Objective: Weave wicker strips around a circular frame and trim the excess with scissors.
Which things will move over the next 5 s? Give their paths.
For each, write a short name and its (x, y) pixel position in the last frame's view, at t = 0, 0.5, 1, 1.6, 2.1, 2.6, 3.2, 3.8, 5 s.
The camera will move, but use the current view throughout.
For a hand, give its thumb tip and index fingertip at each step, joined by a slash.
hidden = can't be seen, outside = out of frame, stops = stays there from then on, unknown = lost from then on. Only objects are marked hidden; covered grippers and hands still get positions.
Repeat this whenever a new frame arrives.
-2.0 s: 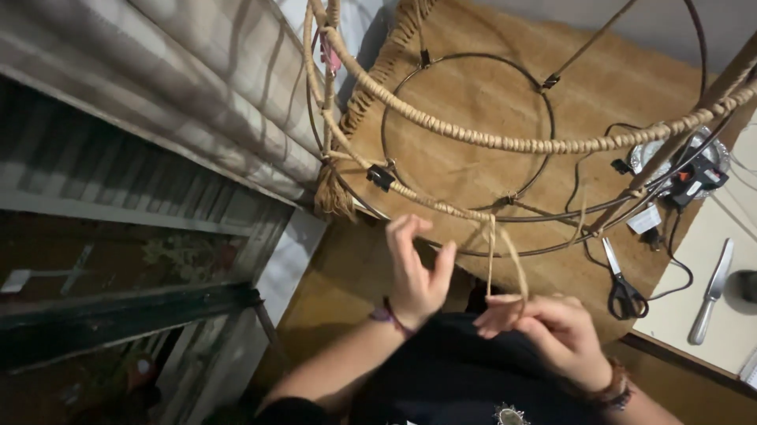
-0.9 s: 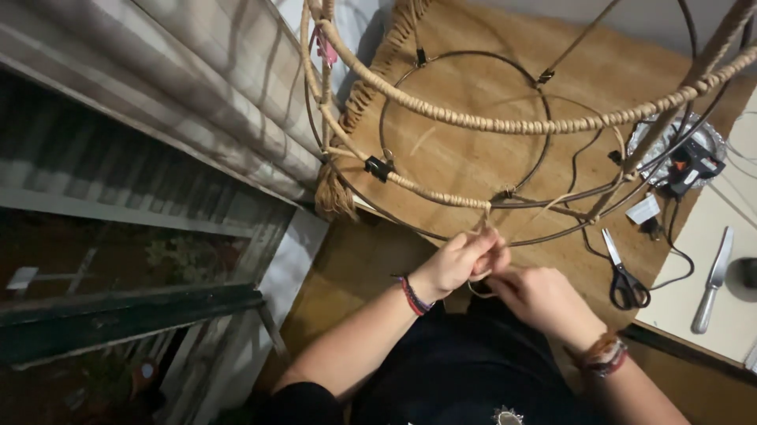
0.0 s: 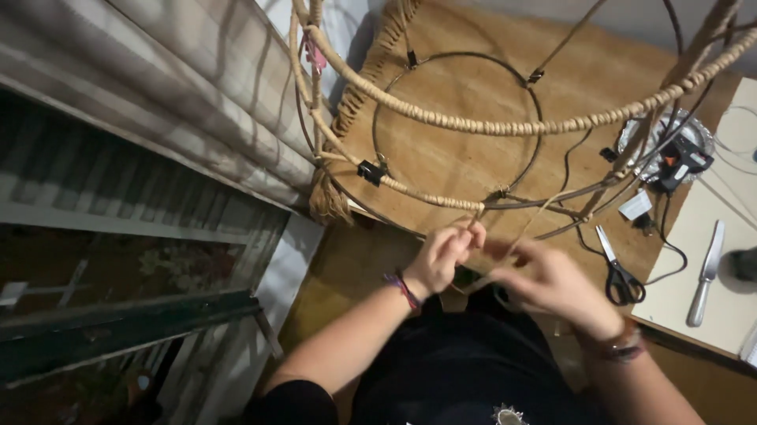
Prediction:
tan wicker strip: (506, 257) (443, 298) (478, 299) (486, 226) (487, 216) (507, 236) (542, 234) (605, 270) (523, 245)
left hand: (471, 230)/(481, 253) (473, 242)/(476, 259) (471, 243)/(474, 264) (539, 145)/(543, 113) (488, 223)/(515, 231) (478, 209)/(487, 215) (488, 213)/(498, 216) (487, 222)/(497, 220) (475, 243)/(467, 235)
right hand: (483, 271)/(492, 267) (461, 319)/(479, 322) (499, 202)/(500, 193) (495, 189)/(487, 200) (590, 288)/(575, 299) (603, 225)/(609, 205) (538, 265)/(521, 281) (677, 324)/(720, 315) (528, 279)/(506, 291)

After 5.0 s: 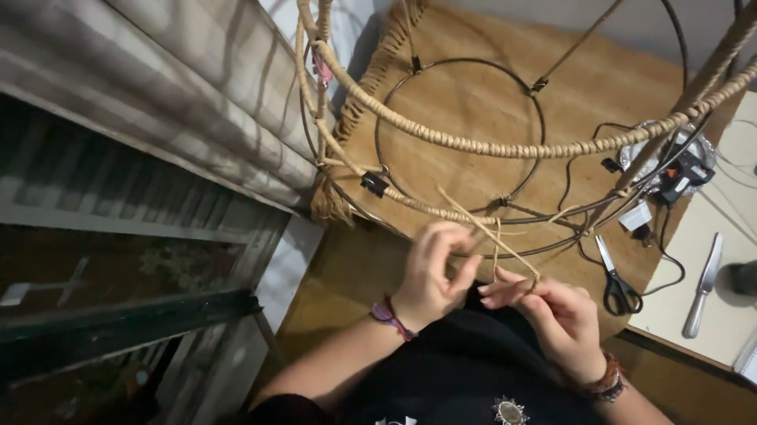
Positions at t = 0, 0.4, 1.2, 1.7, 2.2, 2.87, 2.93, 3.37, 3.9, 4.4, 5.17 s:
tan wicker strip: (520, 260) (520, 254) (521, 240) (515, 245) (599, 272) (502, 192) (563, 173) (568, 262) (628, 270) (495, 265) (523, 214)
circular wire frame wrapped in wicker: (503, 150) (497, 147) (497, 146) (497, 146) (497, 145) (499, 145) (500, 154) (501, 148) (487, 99) (485, 145) (484, 148)
left hand: (473, 256)/(465, 248) (483, 230)/(494, 209) (450, 216)/(461, 189) (455, 256)/(480, 232) (493, 232)/(499, 229) (521, 159)/(536, 135) (505, 164)/(506, 130) (496, 235)/(526, 224) (454, 205)/(472, 214) (448, 230)/(469, 234) (428, 236)/(433, 231)
right hand: (525, 295)/(502, 305) (524, 289)/(504, 303) (529, 288)/(510, 295) (527, 287)/(511, 300) (736, 274)/(729, 276) (509, 190)/(499, 196) (533, 208)/(517, 224) (575, 295)/(564, 308) outside (598, 281)/(609, 310) (499, 263)/(490, 267)

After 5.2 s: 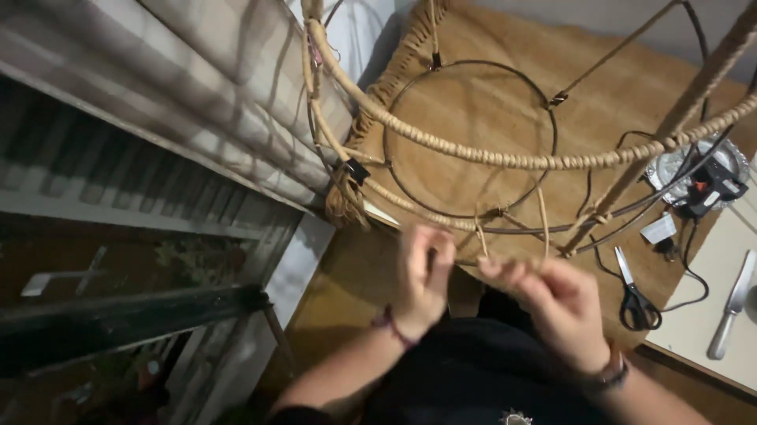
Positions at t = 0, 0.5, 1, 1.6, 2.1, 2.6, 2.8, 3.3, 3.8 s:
tan wicker strip: (545, 230) (595, 318) (648, 264) (494, 198) (529, 280) (484, 230) (458, 313) (561, 224) (562, 264)
left hand: (444, 247)/(449, 242) (475, 239)/(498, 236) (475, 240)/(487, 243) (518, 170)/(516, 171) (465, 255)/(497, 255) (479, 241)/(499, 242) (483, 203)/(487, 220) (482, 198)/(459, 142) (485, 233)/(510, 253)
right hand: (517, 280)/(508, 282) outside (741, 261)/outside (488, 219)/(507, 229) (523, 336)/(511, 349) outside/(749, 309) (618, 272)/(617, 262) (545, 262)/(530, 285) (629, 324)/(620, 332)

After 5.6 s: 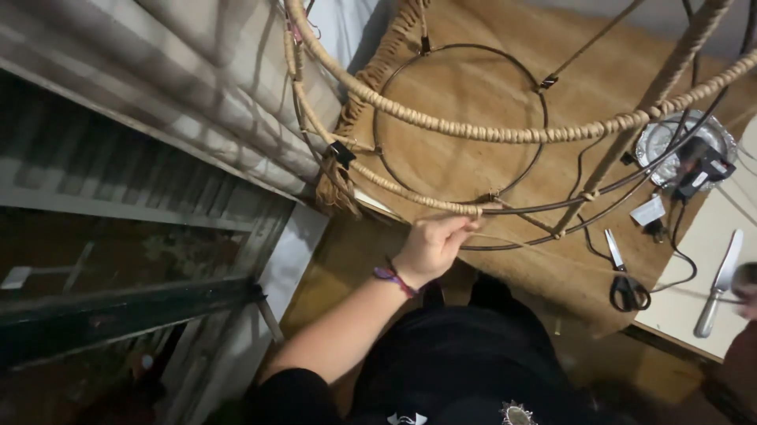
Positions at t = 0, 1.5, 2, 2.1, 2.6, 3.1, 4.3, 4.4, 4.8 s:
tan wicker strip: (615, 273) (490, 218) (493, 183) (513, 175) (516, 310) (545, 287) (566, 285) (605, 284) (468, 259)
left hand: (475, 227)/(478, 229) (475, 230)/(483, 234) (523, 174)/(511, 159) (528, 167)/(519, 151) (483, 228)/(525, 219) (474, 210)/(497, 205) (495, 223)/(519, 221) (497, 229)/(506, 221) (512, 155)/(513, 153)
right hand: (732, 280)/(723, 282) (704, 295)/(687, 311) (503, 211)/(506, 205) (502, 203)/(503, 201) (576, 321)/(560, 330) (656, 281)/(655, 311) (748, 317)/(743, 311) outside/(742, 320) (576, 259)/(596, 268)

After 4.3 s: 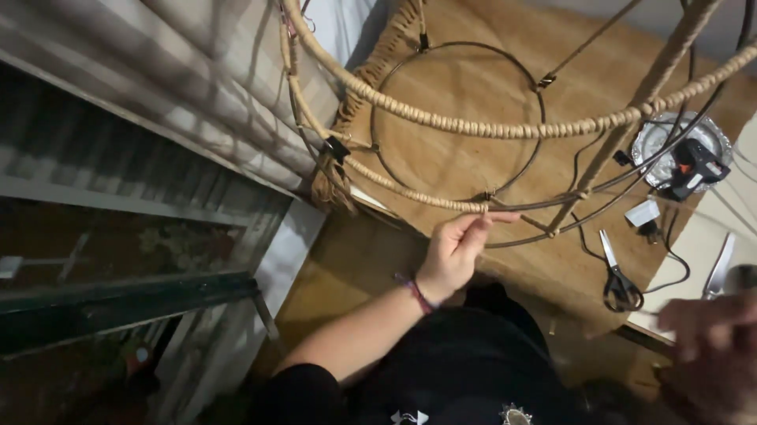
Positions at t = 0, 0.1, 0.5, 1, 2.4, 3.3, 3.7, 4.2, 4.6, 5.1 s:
tan wicker strip: (556, 283) (594, 283) (460, 257) (587, 225) (505, 236) (484, 236) (500, 202) (557, 290) (515, 206) (614, 212)
circular wire frame wrapped in wicker: (487, 129) (490, 135) (492, 137) (492, 137) (492, 137) (492, 137) (491, 136) (494, 131) (499, 139) (499, 139)
left hand: (486, 221)/(510, 219) (489, 227)/(498, 220) (504, 154)/(505, 152) (473, 187)/(464, 174) (482, 198)/(486, 175) (509, 165)/(515, 166) (525, 157)/(524, 128) (508, 220)/(515, 243) (498, 181)/(507, 178) (502, 195)/(507, 197)
right hand: (733, 316)/(729, 310) (752, 306)/(729, 319) (565, 258)/(585, 266) (554, 271)/(543, 289) (551, 265)/(536, 277) (557, 290)/(557, 283) (531, 211)/(524, 217) (693, 313)/(664, 314) (559, 297)/(573, 307) (573, 238)/(548, 256)

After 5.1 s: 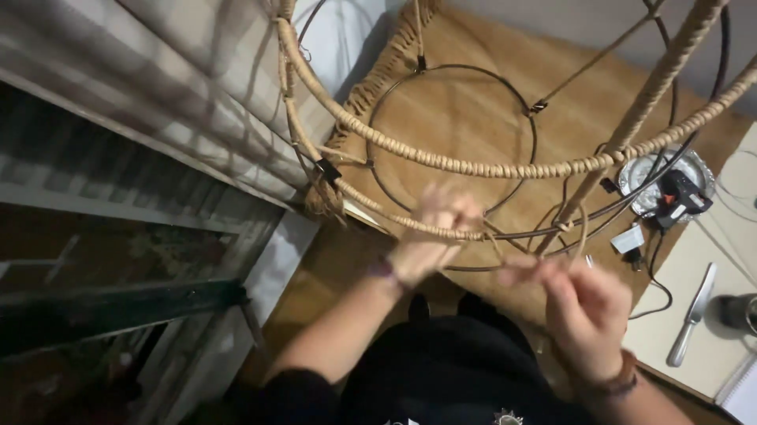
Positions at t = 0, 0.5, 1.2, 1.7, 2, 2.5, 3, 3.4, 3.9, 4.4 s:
tan wicker strip: (580, 242) (489, 238) (482, 247) (511, 314) (528, 284) (507, 207) (583, 260) (534, 296) (514, 280) (512, 281)
circular wire frame wrapped in wicker: (478, 169) (476, 160) (478, 158) (474, 164) (470, 158) (475, 165) (472, 150) (474, 158) stops
left hand: (480, 218)/(487, 219) (489, 249)/(492, 251) (539, 178)/(536, 156) (494, 244)/(527, 250) (498, 238)/(512, 227) (538, 189)/(527, 178) (492, 251)/(528, 235) (502, 242)/(508, 232) (523, 164)/(531, 164) (492, 248)/(531, 249)
right hand: (541, 265)/(519, 282) (677, 346)/(652, 345) (492, 217)/(500, 220) (562, 329)/(544, 337) (616, 300)/(604, 306) (501, 219)/(509, 214) (559, 315)/(534, 331) (583, 306)/(574, 319) (528, 230)/(521, 213) (557, 328)/(547, 341)

